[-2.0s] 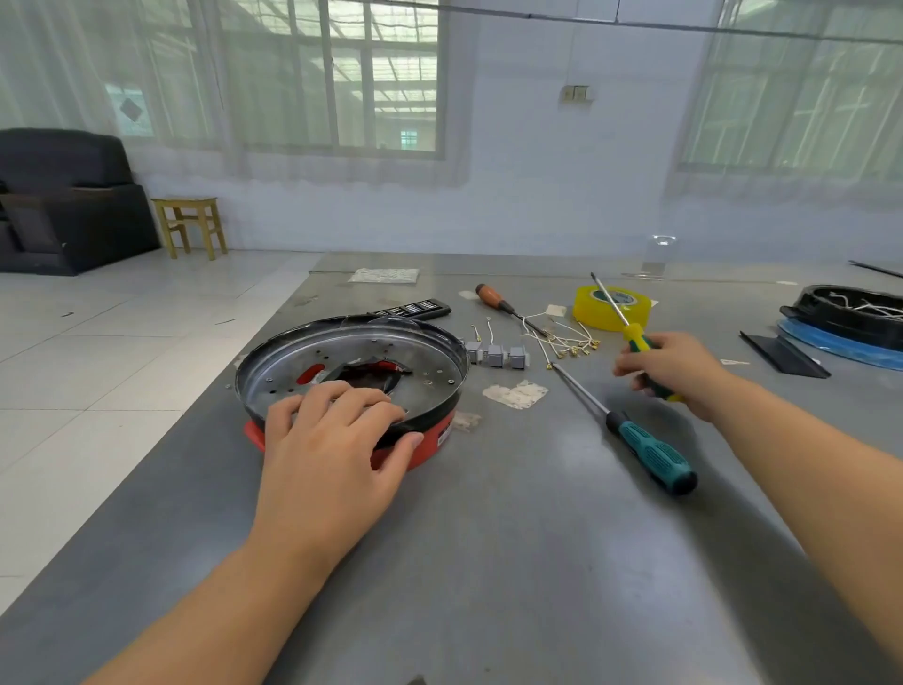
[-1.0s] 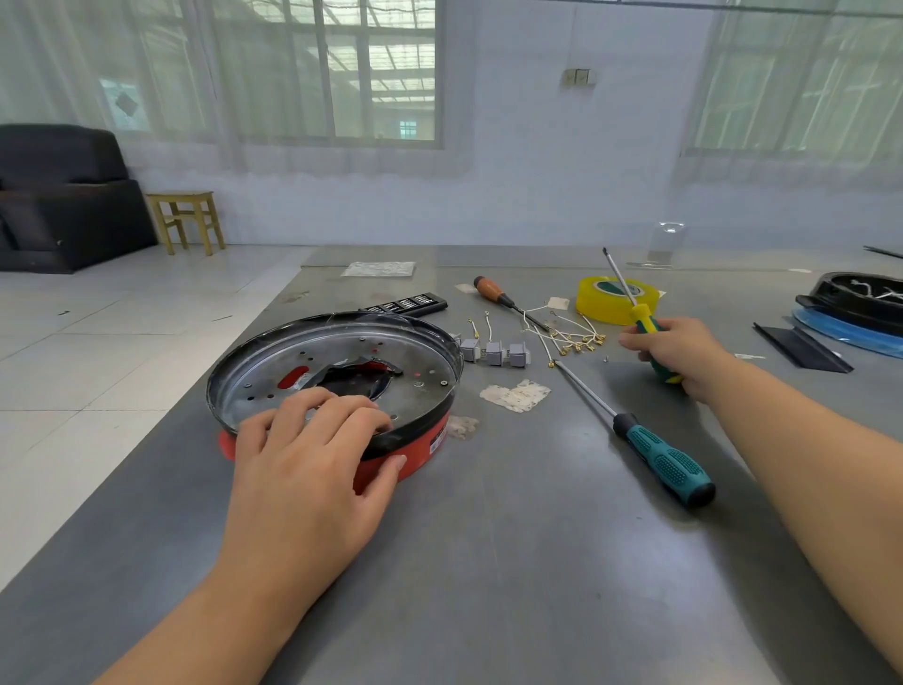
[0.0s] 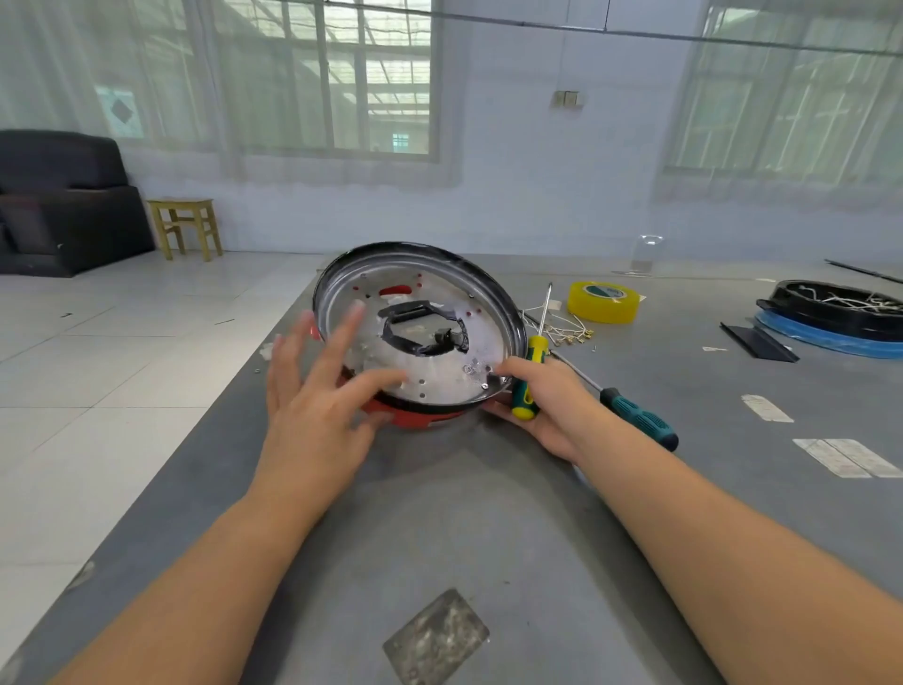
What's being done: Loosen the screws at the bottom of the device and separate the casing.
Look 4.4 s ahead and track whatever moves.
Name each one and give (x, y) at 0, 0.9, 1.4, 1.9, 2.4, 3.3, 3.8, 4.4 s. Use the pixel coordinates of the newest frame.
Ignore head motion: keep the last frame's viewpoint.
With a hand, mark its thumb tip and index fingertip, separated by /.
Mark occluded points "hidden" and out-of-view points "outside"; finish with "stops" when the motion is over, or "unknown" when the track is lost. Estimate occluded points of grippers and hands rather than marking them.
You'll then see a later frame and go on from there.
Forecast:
round red and black appliance casing: (419, 332) (362, 306) (332, 300) (344, 292) (365, 291) (341, 304) stops
yellow and green screwdriver: (536, 349) (490, 357) (445, 412) (443, 427) (441, 426) (438, 402) stops
small silver screw: hidden (403, 390) (370, 387) (367, 388) (366, 387) (354, 398) stops
left hand: (381, 416)/(397, 372) (372, 383)/(364, 372) (335, 375)/(319, 367) (331, 373)/(294, 356) (337, 370)/(290, 340) (326, 376)/(278, 351) (325, 378)/(282, 359) (319, 380)/(278, 363)
right hand: (492, 374)/(491, 365) (436, 354)/(433, 360) (447, 424)/(444, 406) (447, 436)/(440, 414) (443, 426)/(439, 438) (458, 394)/(463, 369) (470, 419)/(461, 389) (480, 402)/(481, 360)

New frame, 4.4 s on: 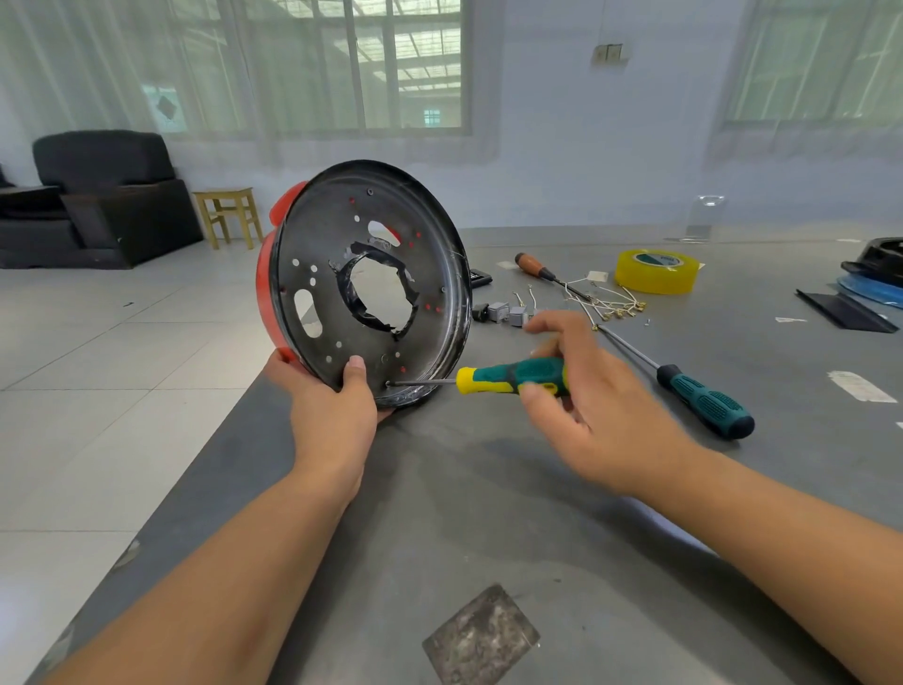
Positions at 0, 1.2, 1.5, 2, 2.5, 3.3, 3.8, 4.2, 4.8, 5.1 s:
round red and black appliance casing: (367, 284) (369, 285) (367, 285) (370, 284) (368, 285) (368, 284) (370, 284) (368, 284) (389, 284) (404, 282)
yellow and green screwdriver: (477, 380) (480, 379) (480, 378) (485, 376) (477, 381) (482, 376) (488, 376) (521, 386) (496, 416) (499, 429)
small silver screw: (389, 383) (391, 384) (391, 384) (390, 384) (389, 385) (390, 384) (388, 384) (389, 386) (405, 384) (414, 384)
left hand: (351, 360)/(310, 343) (356, 358)/(310, 343) (353, 361)/(310, 345) (356, 358)/(308, 343) (355, 359)/(307, 343) (354, 359)/(306, 344) (351, 359)/(304, 345) (350, 359)/(307, 344) (366, 355)/(323, 343) (376, 355)/(331, 338)
right hand: (523, 382)/(523, 335) (528, 380)/(534, 336) (525, 372)/(528, 338) (540, 345)/(531, 333) (525, 386)/(520, 338) (528, 378)/(528, 338) (526, 392)/(520, 363) (564, 397)/(558, 366) (523, 396)/(521, 387) (419, 373)/(442, 382)

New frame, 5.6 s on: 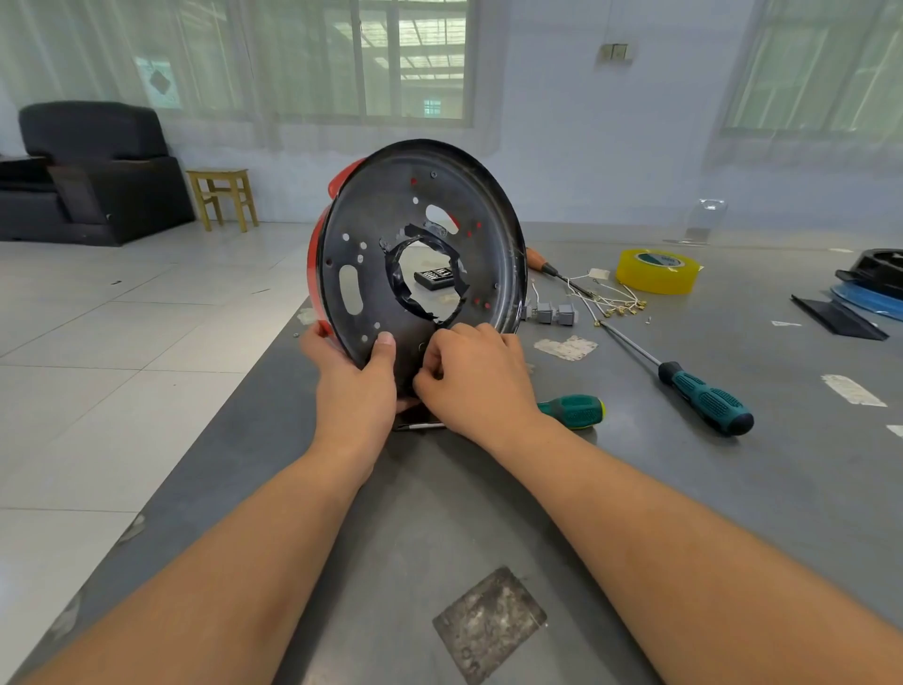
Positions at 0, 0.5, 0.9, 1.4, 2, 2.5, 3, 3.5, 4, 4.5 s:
round red and black appliance casing: (419, 268) (417, 272) (413, 273) (410, 271) (407, 269) (408, 270) (418, 274) (457, 267) (397, 244) (393, 259)
yellow and green screwdriver: (564, 412) (564, 412) (564, 412) (564, 412) (564, 412) (564, 412) (564, 412) (564, 412) (564, 412) (504, 417)
small silver screw: (420, 371) (467, 338) (559, 314) (669, 330) (651, 323) (639, 320) hidden hidden hidden hidden
left hand: (381, 335)/(343, 321) (378, 333)/(342, 320) (375, 332)/(340, 316) (376, 326)/(339, 312) (376, 325)/(346, 316) (376, 328)/(348, 320) (369, 316)/(357, 313) (344, 290)/(377, 312) (400, 320)/(391, 323) (391, 345)/(379, 331)
right hand: (423, 367)/(430, 367) (475, 348)/(477, 338) (570, 316)/(565, 308) (668, 333)/(668, 326) (658, 322)/(659, 302) (645, 322)/(645, 302) (587, 279)/(587, 273) (542, 290)/(533, 298) (449, 327)/(453, 314) (541, 396)/(525, 379)

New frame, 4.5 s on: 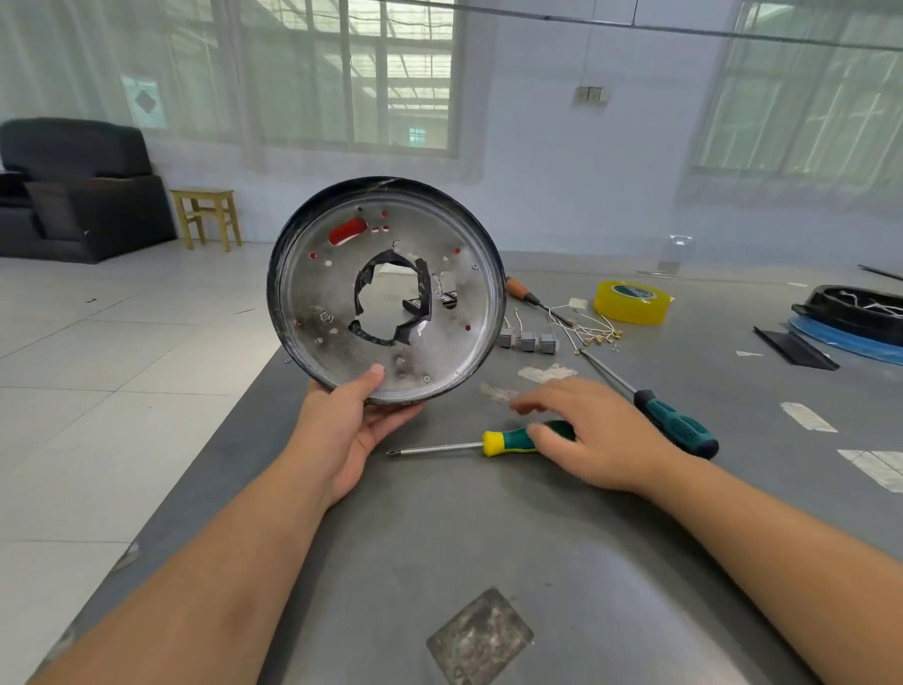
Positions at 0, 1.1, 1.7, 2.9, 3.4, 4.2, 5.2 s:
round red and black appliance casing: (387, 291) (382, 295) (382, 292) (405, 292) (406, 298) (394, 306) (388, 306)
yellow and green screwdriver: (492, 443) (503, 414) (501, 416) (492, 421) (491, 418) (492, 402) (494, 400)
small silver screw: (425, 379) (416, 385) (412, 385) (413, 383) (414, 391) stops
left hand: (384, 373)/(372, 359) (370, 375)/(341, 355) (366, 370)/(336, 351) (375, 369)/(338, 335) (382, 371)/(351, 340) (371, 375)/(334, 351) (367, 375)/(330, 357)
right hand: (526, 423)/(511, 406) (529, 429)/(516, 407) (527, 430)/(514, 408) (512, 417)/(492, 449) (510, 437)/(512, 416) (524, 402)/(529, 388) (528, 415)/(532, 375)

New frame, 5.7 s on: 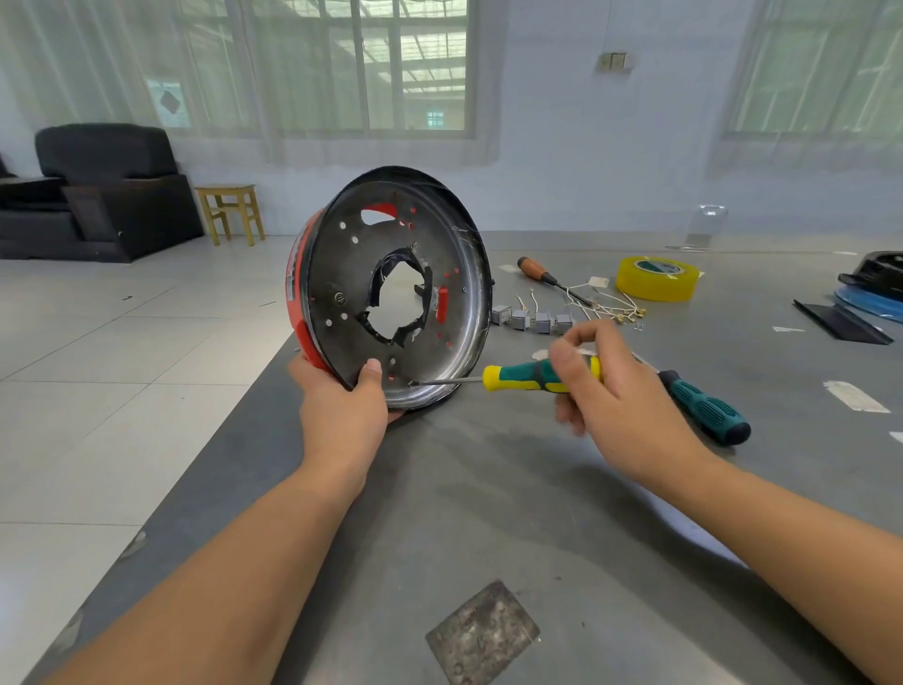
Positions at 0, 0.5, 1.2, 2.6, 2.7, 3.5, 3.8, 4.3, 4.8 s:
yellow and green screwdriver: (501, 377) (502, 377) (504, 380) (531, 421) (522, 425) (529, 412) stops
small silver screw: (412, 383) (413, 383) (413, 383) (409, 383) (410, 382) (416, 381) (414, 379) (575, 311) (671, 339)
right hand: (555, 347)/(556, 353) (544, 368)/(554, 338) (548, 398)/(559, 351) (568, 428)/(554, 398) (562, 434)/(545, 405) (418, 375)/(432, 380) (424, 371)/(435, 379) (580, 318)/(574, 309) (668, 341)/(672, 339)

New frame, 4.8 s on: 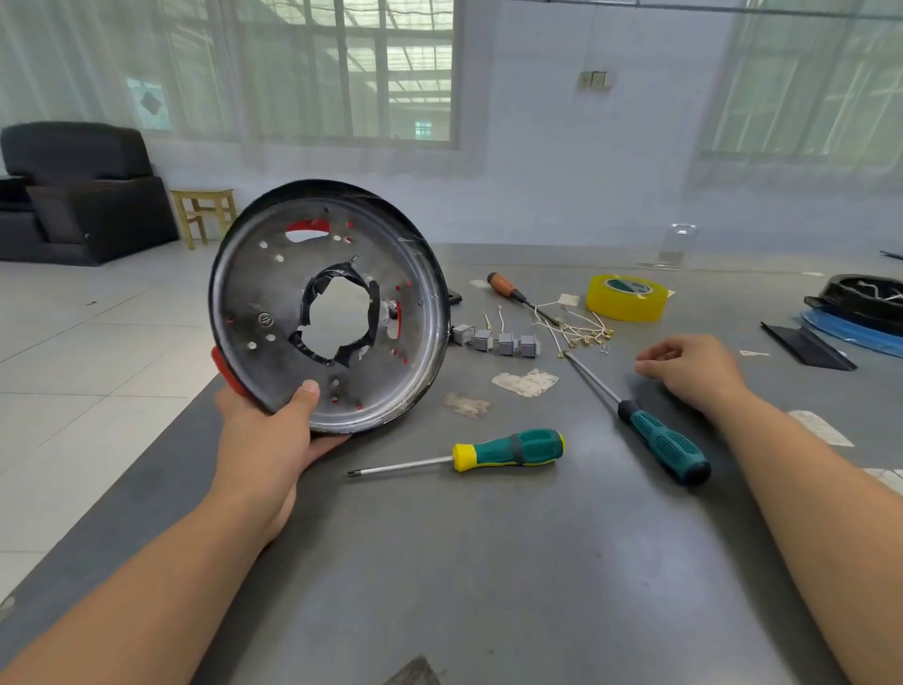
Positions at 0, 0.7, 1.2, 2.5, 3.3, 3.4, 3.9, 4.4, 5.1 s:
round red and black appliance casing: (330, 306) (331, 305) (363, 309) (294, 294) (321, 296) (326, 295) (328, 295) stops
yellow and green screwdriver: (464, 456) (464, 456) (464, 456) (464, 456) (441, 444) (442, 447) (440, 451) (419, 461) (414, 463)
small silver screw: (636, 363) (611, 351) hidden hidden hidden hidden hidden hidden hidden
left hand: (309, 384)/(275, 362) (313, 383)/(278, 355) (294, 356)/(303, 355) (322, 386)/(328, 378) (314, 383)/(309, 367) (316, 384)/(310, 367) (315, 385)/(298, 363) (311, 382)/(281, 359) (313, 378)/(278, 375)
right hand: (634, 366)/(637, 363) (611, 357)/(611, 346) (496, 299)/(496, 310) (403, 361)/(434, 326) (476, 451)/(477, 435) (475, 451)/(476, 437) (471, 455)/(472, 441) (448, 458)/(458, 458) (434, 465)/(460, 454)

